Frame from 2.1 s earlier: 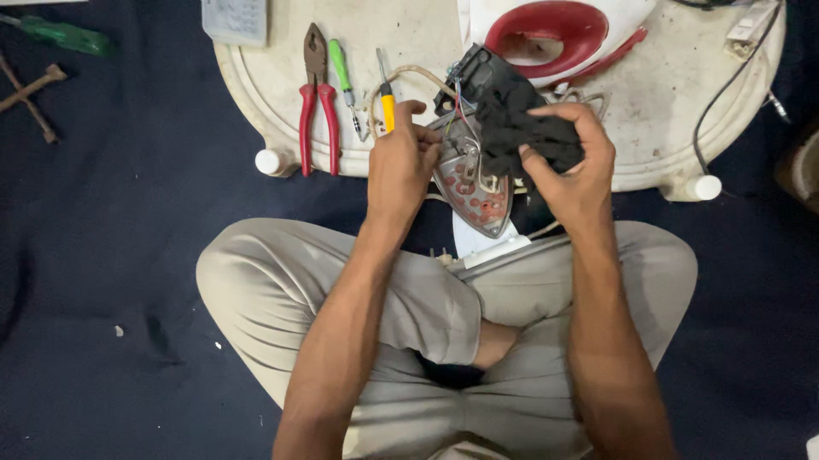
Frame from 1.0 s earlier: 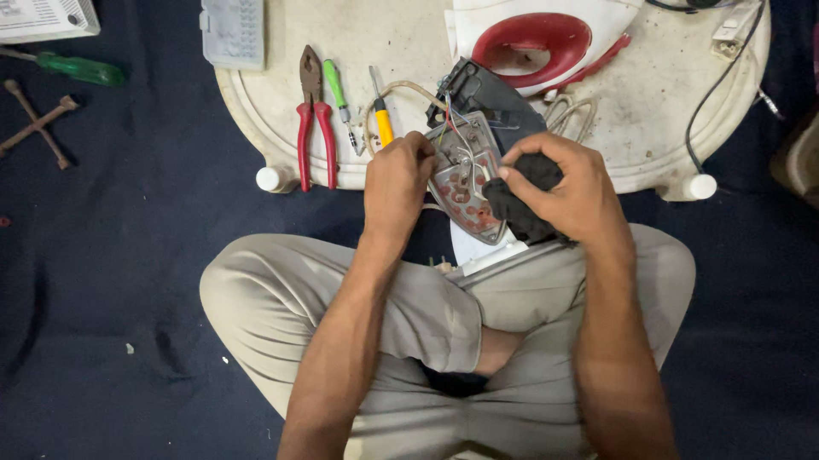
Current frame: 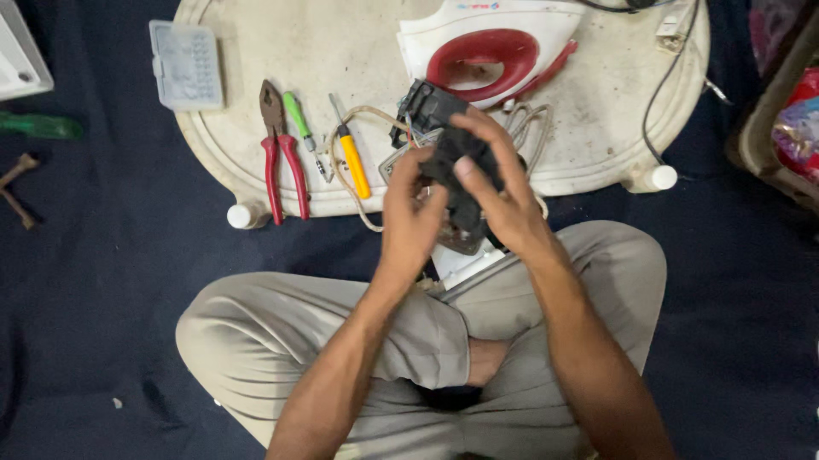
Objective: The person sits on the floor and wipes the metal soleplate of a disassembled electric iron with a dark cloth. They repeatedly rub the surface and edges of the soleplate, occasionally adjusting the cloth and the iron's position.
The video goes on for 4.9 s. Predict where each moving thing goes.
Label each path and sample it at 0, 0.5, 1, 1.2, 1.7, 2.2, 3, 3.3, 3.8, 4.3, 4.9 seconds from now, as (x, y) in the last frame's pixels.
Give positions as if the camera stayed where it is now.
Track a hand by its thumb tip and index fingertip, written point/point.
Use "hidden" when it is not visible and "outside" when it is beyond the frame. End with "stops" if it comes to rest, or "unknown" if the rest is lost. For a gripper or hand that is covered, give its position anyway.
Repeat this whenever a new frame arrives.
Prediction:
dark cloth: (461, 172) (524, 172) (552, 150) (557, 155) (354, 145) (364, 143) (396, 172) (426, 185) (418, 145) (413, 148) (422, 151)
metal iron soleplate: (442, 198) (447, 184) (447, 184) (447, 184) (447, 184) (419, 185) (457, 166) (463, 161) stops
black plastic iron cover: (438, 112) (438, 112) (438, 112) (438, 112) (438, 112) (438, 112) (497, 114) (501, 106) (486, 88) stops
beige power cord: (358, 110) (358, 110) (358, 110) (358, 110) (358, 110) (358, 110) (373, 115) (381, 107) (379, 107) (378, 107) (375, 102)
left hand: (441, 188)/(438, 154) (507, 203)/(516, 150) (542, 176)/(525, 141) (579, 185)/(536, 123) (363, 150)/(358, 146) (359, 142)/(356, 126) (390, 179)/(375, 162) (432, 194)/(420, 165) (419, 167)/(410, 124) (415, 151)/(407, 130) (424, 160)/(416, 135)
right hand: (458, 171)/(459, 125) (515, 175)/(529, 143) (564, 148)/(574, 134) (574, 148)/(563, 143) (485, 176)/(490, 157) (414, 231)/(465, 152) (437, 201)/(487, 132) (448, 190)/(495, 127) (453, 192)/(512, 130) (454, 196)/(511, 140) (456, 196)/(520, 140)

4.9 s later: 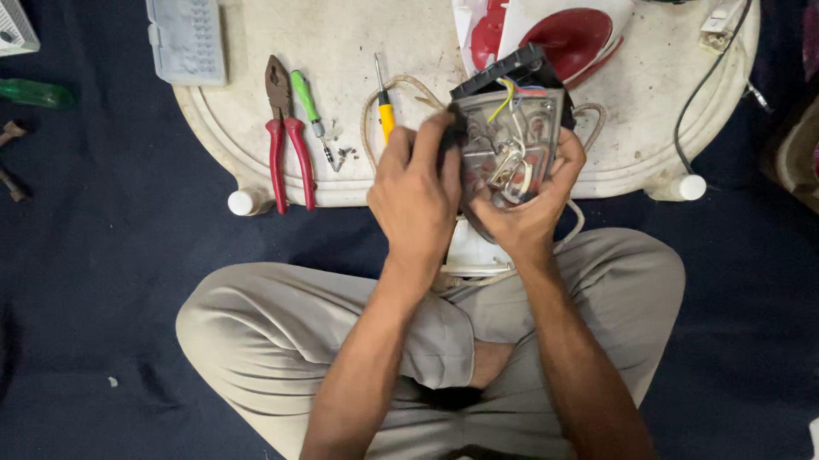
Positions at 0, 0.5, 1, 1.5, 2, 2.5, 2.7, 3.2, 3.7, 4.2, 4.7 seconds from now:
dark cloth: (449, 138) (442, 140) (447, 156) (440, 162) (463, 189) (454, 208) (455, 239) (461, 188) (449, 215) (460, 220) (455, 184)
metal iron soleplate: (504, 156) (498, 157) (496, 158) (491, 162) (525, 134) (522, 130) (507, 136) (482, 153) (460, 169) (484, 154) (470, 149)
black plastic iron cover: (518, 77) (514, 82) (514, 82) (509, 79) (560, 52) (570, 56) (561, 78) (541, 95) (526, 98) (539, 86) (541, 91)
red and white iron body: (553, 41) (553, 41) (553, 41) (553, 41) (601, 37) (598, 36) (589, 37) (588, 3) stops
beige power cord: (403, 79) (395, 79) (378, 83) (376, 96) (397, 90) (392, 95) (393, 97) (364, 75) stops
left hand: (450, 148)/(445, 120) (445, 150)/(437, 125) (454, 170)/(444, 147) (449, 175)/(439, 152) (469, 198)/(459, 181) (461, 208)/(447, 191) (458, 236)/(447, 217) (465, 212)/(467, 180) (453, 230)/(445, 210) (462, 232)/(462, 203) (465, 219)/(453, 185)
right hand: (477, 188)/(552, 131) (475, 191)/(548, 133) (475, 188)/(548, 135) (472, 182)/(533, 134) (508, 148)/(550, 129) (501, 147)/(533, 130) (493, 144)/(523, 127) (522, 137)/(506, 140) (507, 141)/(500, 137) (525, 132)/(518, 129) (508, 137)/(504, 132)

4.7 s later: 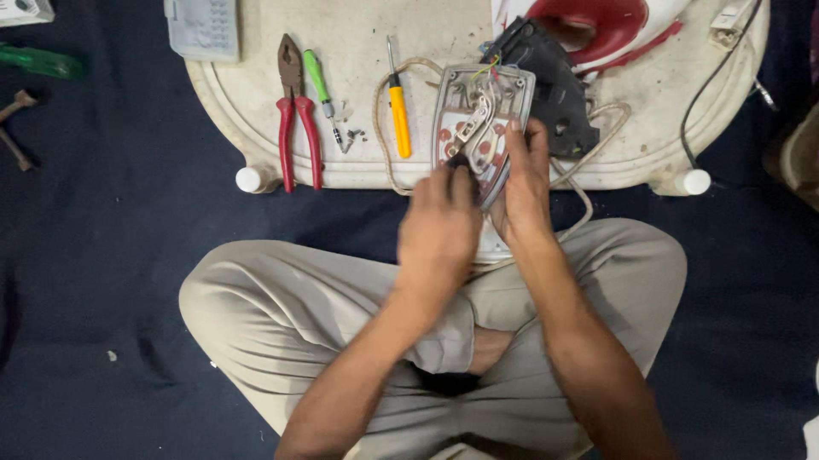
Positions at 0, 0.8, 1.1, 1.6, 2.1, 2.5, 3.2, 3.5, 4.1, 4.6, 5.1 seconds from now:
dark cloth: (461, 171) (458, 167) (480, 164) (495, 131) (486, 163) (503, 180) (454, 176) (452, 174) (458, 188) (464, 211) (450, 228)
metal iron soleplate: (479, 134) (455, 139) (459, 119) (462, 107) (463, 119) (477, 138) (486, 175) (486, 170) (479, 166) (472, 162) (473, 151)
left hand: (469, 207)/(459, 172) (491, 208)/(491, 158) (473, 210)/(480, 156) (478, 191)/(482, 132) (469, 218)/(480, 164) (507, 235)/(527, 192) (449, 223)/(459, 178) (451, 229)/(459, 179) (458, 230)/(452, 186) (466, 248)/(467, 220) (458, 259)/(442, 222)
right hand: (514, 128)/(510, 124) (504, 133)/(487, 123) (515, 119)/(479, 115) (518, 115)/(486, 104) (515, 133)/(486, 125) (532, 143)/(494, 149) (551, 147)/(504, 141) (551, 147)/(506, 142) (541, 146)/(486, 137) (536, 143)/(492, 131) (538, 132)/(490, 120)

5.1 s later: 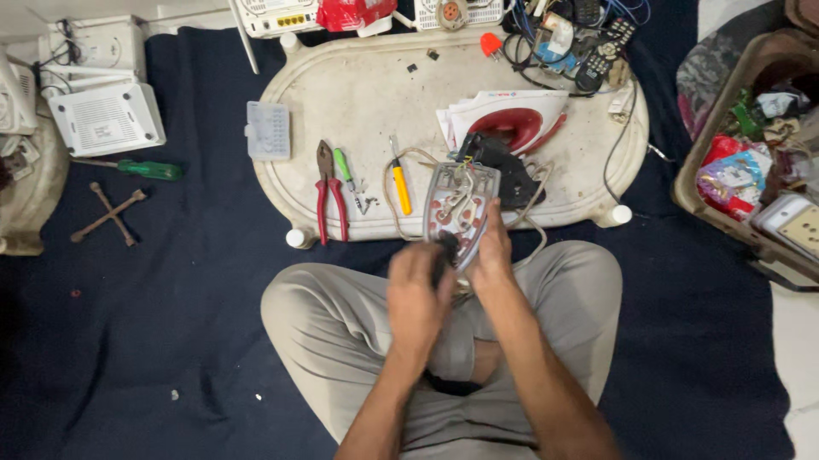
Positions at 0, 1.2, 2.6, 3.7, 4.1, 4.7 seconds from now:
dark cloth: (443, 253) (441, 267) (465, 216) (464, 226) (463, 224) (457, 209)
metal iron soleplate: (458, 217) (456, 217) (453, 212) (446, 218) (442, 218) (433, 216)
left hand: (450, 273)/(437, 249) (450, 295)/(448, 270) (469, 244)/(458, 214) (471, 250)/(468, 222) (466, 245)/(467, 220) (460, 228)/(467, 198)
right hand: (498, 202)/(467, 198) (496, 204)/(462, 197) (488, 213)/(468, 206) (482, 226)/(469, 215) (468, 234)/(460, 219) (465, 236)/(460, 218)

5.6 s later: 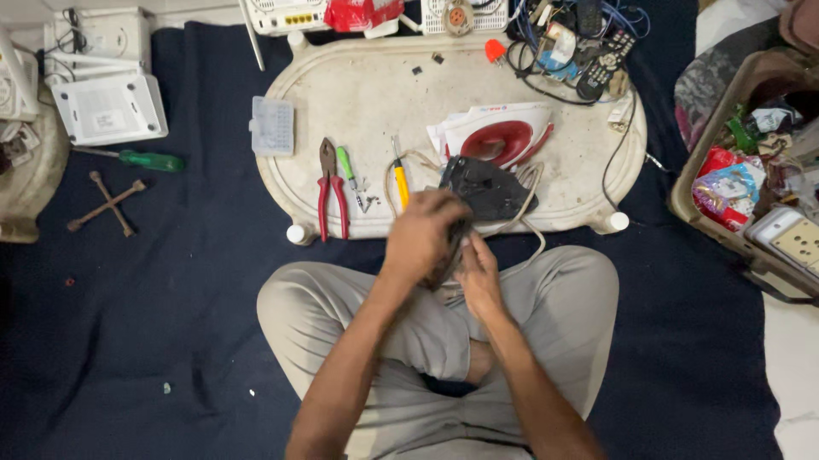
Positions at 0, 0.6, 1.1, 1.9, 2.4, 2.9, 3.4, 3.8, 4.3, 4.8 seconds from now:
dark cloth: (453, 240) (429, 194) (427, 201) (407, 219) (440, 207) (425, 206) (437, 208) (448, 211) (444, 199) (451, 204)
metal iron soleplate: (442, 249) (452, 240) (448, 247) (453, 236) (455, 245) (454, 247) (454, 254) stops
left hand: (450, 236)/(460, 214) (424, 220)/(428, 186) (428, 212)/(433, 202) (421, 229)/(385, 205) (445, 218)/(445, 200) (423, 190)/(416, 184) (435, 214)/(441, 198) (440, 218)/(450, 204) (440, 214)/(445, 190) (447, 213)/(453, 199)
right hand: (464, 243)/(458, 228) (483, 236)/(475, 223) (475, 236)/(465, 225) (484, 227)/(474, 219) (482, 234)/(473, 223) (484, 235)/(475, 225) (480, 239)/(471, 229) (482, 239)/(470, 231) stops

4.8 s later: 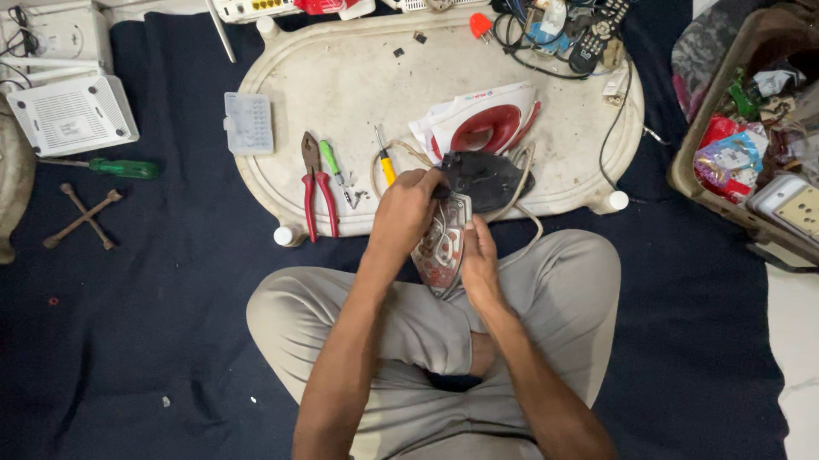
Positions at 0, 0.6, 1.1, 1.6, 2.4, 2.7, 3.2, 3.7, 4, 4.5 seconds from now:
dark cloth: (438, 190) (416, 180) (395, 186) (432, 189) (419, 200) (420, 205) (367, 196) (426, 194) (386, 217) (444, 208)
metal iron soleplate: (442, 241) (442, 238) (437, 235) (436, 237) (444, 252) (449, 255) (442, 229) (449, 229) (445, 218) (442, 206)
black plastic iron cover: (486, 180) (486, 180) (486, 180) (481, 182) (473, 182) (477, 185) (486, 168) (488, 169) (494, 165) (492, 163)
left hand: (434, 201)/(440, 185) (426, 212)/(428, 186) (390, 213)/(386, 183) (458, 221)/(460, 196) (456, 231)/(465, 206) (455, 228)/(464, 208) (331, 198)/(335, 178) (423, 208)/(416, 185) (367, 209)/(374, 204) (441, 224)/(435, 197)
right hand: (470, 227)/(457, 219) (469, 226)/(457, 220) (468, 226)/(455, 219) (466, 226)/(460, 211) (466, 227)/(461, 222) (465, 226)/(460, 216) (476, 206)/(463, 201) (476, 207)/(466, 202) (482, 204)/(471, 197) (473, 200)/(467, 195)

